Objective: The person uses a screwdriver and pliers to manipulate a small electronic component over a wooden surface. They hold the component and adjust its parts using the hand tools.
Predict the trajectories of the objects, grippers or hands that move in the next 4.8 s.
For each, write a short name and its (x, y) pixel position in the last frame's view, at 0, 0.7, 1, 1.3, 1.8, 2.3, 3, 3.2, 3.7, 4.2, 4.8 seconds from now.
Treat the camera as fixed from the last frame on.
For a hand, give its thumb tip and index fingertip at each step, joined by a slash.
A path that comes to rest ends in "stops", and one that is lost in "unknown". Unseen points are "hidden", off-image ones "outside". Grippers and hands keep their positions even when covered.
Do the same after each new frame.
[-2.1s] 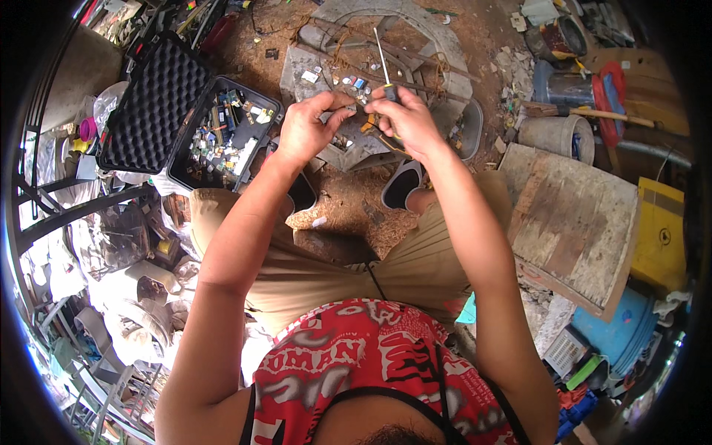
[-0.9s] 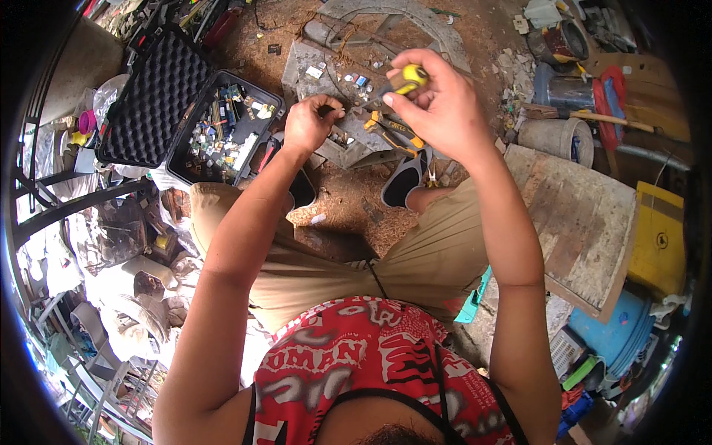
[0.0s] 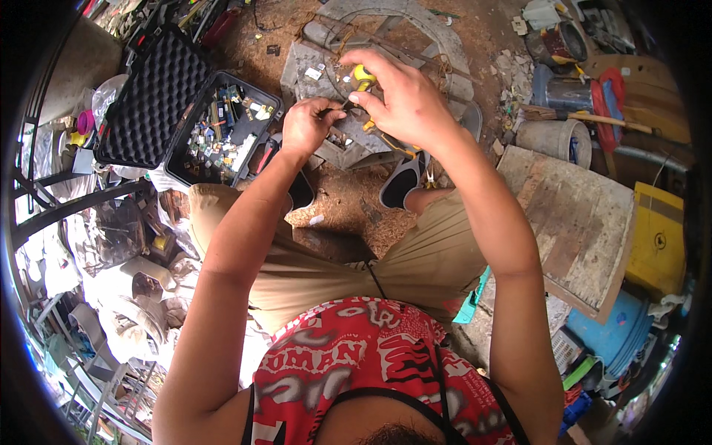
yellow and black screwdriver: (360, 87) (358, 97) (358, 90) (360, 89) (362, 85) (361, 91) (388, 209) (402, 245) (418, 320) (400, 308) (403, 295)
orange and black pliers: (386, 136) (384, 131) (416, 101) (444, 93) (413, 87) (429, 91) (400, 137) stops
small silver and green electronic component: hidden hidden hidden hidden hidden hidden hidden (324, 192) (324, 286) (324, 262) (325, 251)
left hand: (343, 115)/(335, 107) (345, 113)/(334, 113) (346, 113)/(335, 111) (344, 114)/(333, 112) (344, 114)/(334, 111) (345, 114)/(334, 112) (320, 158)/(316, 154) (324, 203)/(317, 183) (326, 293)/(324, 279) (328, 265)/(321, 248) (301, 255)/(314, 222)
right hand: (357, 94)/(350, 59) (387, 153)/(401, 115) (419, 126)/(435, 101) (431, 116)/(457, 52) (402, 124)/(423, 71) (414, 117)/(439, 81) (398, 242)/(389, 184) (409, 272)/(408, 229) (426, 337)/(417, 308) (407, 323)/(394, 294) (421, 308)/(409, 295)

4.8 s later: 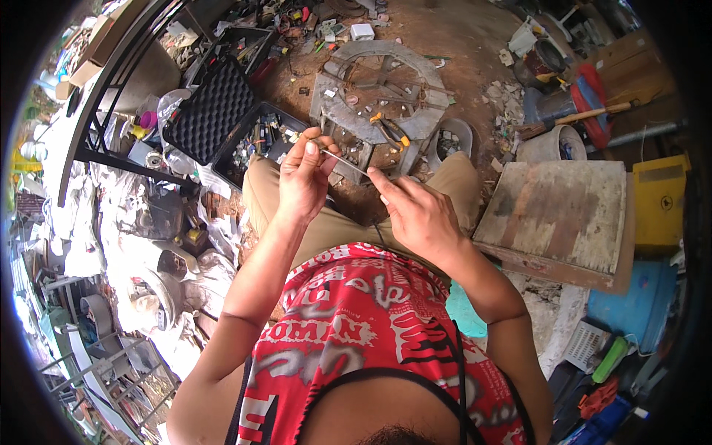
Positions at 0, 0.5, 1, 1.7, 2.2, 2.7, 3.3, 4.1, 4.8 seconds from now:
yellow and black screwdriver: (372, 177) (381, 188) (364, 176) (372, 168) (373, 155) (396, 166) (370, 130) (383, 128) (379, 154)
small silver and green electronic component: (322, 149) (318, 142) (325, 149) (323, 147) (324, 140) (327, 135) (345, 148) (336, 154) (356, 163)
left hand: (307, 146)/(316, 130) (312, 144)/(322, 130) (318, 150)/(319, 135) (333, 154)/(327, 134) (331, 152)/(322, 125) (339, 150)/(324, 120) (343, 160)/(337, 136) (333, 160)/(331, 140) (352, 168)/(351, 156)
right hand: (391, 199)/(374, 171) (385, 194)/(371, 171) (387, 198)/(369, 169) (394, 188)/(376, 163) (395, 176)/(379, 150) (398, 174)/(396, 158) (356, 148)/(367, 128) (372, 144)/(376, 130) (364, 163)/(373, 156)

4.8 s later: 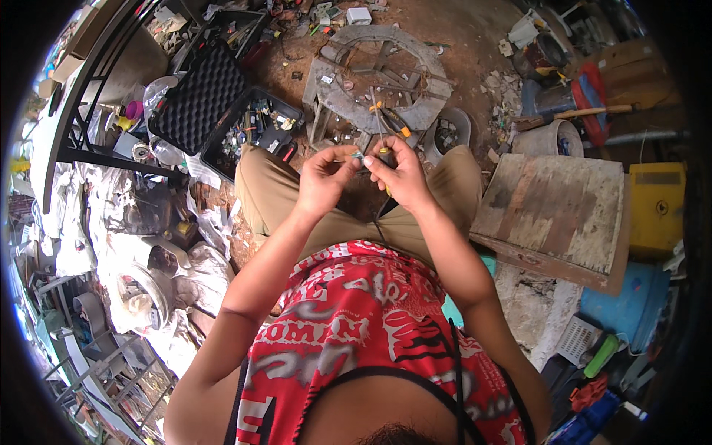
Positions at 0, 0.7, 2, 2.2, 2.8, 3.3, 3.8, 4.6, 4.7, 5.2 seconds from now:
yellow and black screwdriver: (384, 148) (496, 165) (375, 108) (372, 108) (375, 107) (381, 104) (374, 95) (356, 83) (355, 83) (357, 91)
small white and silver electronic component: hidden (314, 77) (352, 124) (351, 127) (352, 122) (346, 116) (337, 111) (338, 115) (338, 115) hidden
left hand: (355, 161)/(354, 148) (318, 84)/(307, 74) (350, 134)/(344, 113) (348, 138)/(344, 124) (347, 126)/(344, 117) (344, 116)/(339, 110) stops
right hand: (369, 157)/(377, 150) (487, 160)/(491, 161) (358, 119)/(365, 111) (357, 117)/(358, 112) (358, 112)/(359, 115) (374, 118)/(378, 98) (389, 94)/(387, 77) (349, 90)/(351, 71) (349, 90)/(350, 72) (345, 89)/(343, 70)

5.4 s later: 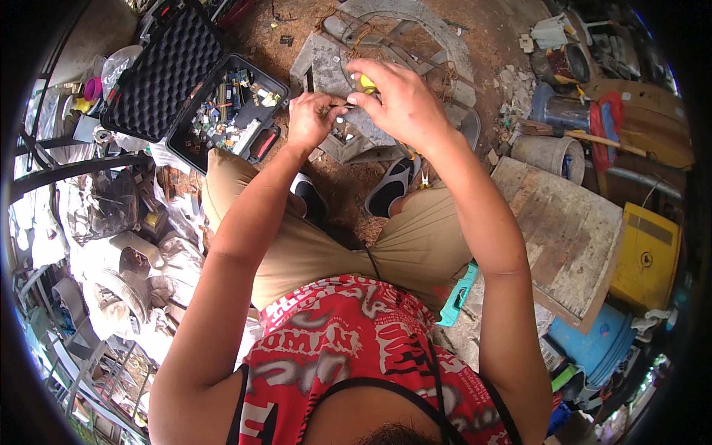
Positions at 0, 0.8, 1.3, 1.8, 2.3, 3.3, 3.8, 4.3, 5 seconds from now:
yellow and black screwdriver: (363, 89) (355, 98) (354, 94) (355, 89) (359, 103) (428, 277) (419, 270) (412, 256) (401, 240)
orange and black pliers: (398, 130) (398, 130) (420, 103) (442, 74) (395, 115) (401, 148) stops
small white and silver electronic component: hidden hidden hidden hidden hidden (326, 224) (326, 215) (320, 206) (332, 188)
left hand: (345, 111)/(336, 104) (344, 110)/(335, 106) (348, 110)/(334, 108) (348, 106)/(335, 105) (343, 111)/(334, 110) (330, 223)/(335, 204) (326, 204)/(333, 201) (334, 214)/(336, 182) (309, 181)/(334, 171)
right hand: (356, 96)/(355, 68) (391, 119)/(430, 65) (411, 123)/(434, 89) (414, 119)/(442, 65) (388, 130)/(406, 105) (433, 292)/(424, 262) (419, 282)/(411, 251) (427, 275)/(422, 251) (416, 263)/(413, 239)

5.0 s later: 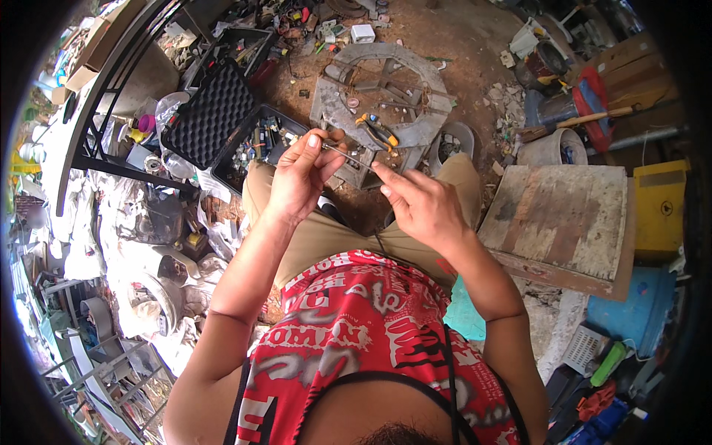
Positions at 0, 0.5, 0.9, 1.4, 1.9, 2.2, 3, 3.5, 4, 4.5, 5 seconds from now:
yellow and black screwdriver: (372, 168) (370, 165) (383, 161) (376, 164) (386, 154) (392, 162) (381, 159) (379, 160) (406, 179) (382, 178) (381, 160)
small white and silver electronic component: (324, 144) (318, 140) (326, 144) (330, 141) (334, 144) (326, 139) (363, 164) (365, 166) (341, 145) (330, 141) (328, 140)
left hand: (309, 139)/(324, 133) (327, 143)/(326, 127) (337, 146)/(336, 130) (342, 148)/(335, 126) (342, 150)/(341, 130) (333, 147)/(327, 121) (364, 178)/(373, 155) (361, 172)/(376, 154) (328, 147)/(340, 133) (325, 147)/(327, 128) (328, 141)/(329, 127)
right hand: (390, 189)/(378, 164) (389, 191)/(375, 164) (410, 180)/(387, 153) (395, 190)/(379, 162) (408, 169)/(391, 151) (406, 173)/(394, 154) (371, 176)/(376, 157) (372, 175)/(378, 156) (411, 190)/(405, 162) (399, 203)/(389, 174) (404, 184)/(389, 159)

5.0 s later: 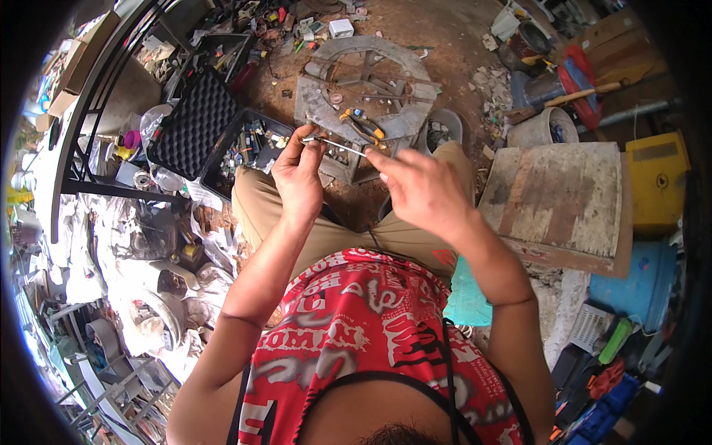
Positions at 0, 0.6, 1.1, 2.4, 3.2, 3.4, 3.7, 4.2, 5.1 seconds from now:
yellow and black screwdriver: (366, 156) (356, 161) (360, 141) (382, 162) (377, 150) (387, 149) (382, 149) (392, 152) (420, 106)
small white and silver electronic component: (310, 140) (307, 142) (315, 140) (355, 159) (350, 149) (345, 149) (346, 145) (333, 140) (303, 163)
left hand: (311, 141)/(311, 127) (302, 143)/(306, 132) (310, 141)/(312, 131) (357, 169)/(364, 154) (354, 151)/(356, 139) (335, 153)/(340, 141) (341, 150)/(345, 135) (327, 144)/(331, 127) (300, 165)/(300, 158)
right hand: (392, 178)/(374, 154) (379, 184)/(362, 160) (389, 154)/(369, 144) (368, 165)/(367, 150) (360, 148)/(364, 142) (361, 153)/(360, 147) (356, 153)/(358, 143) (379, 158)/(382, 135) (416, 111)/(416, 103)

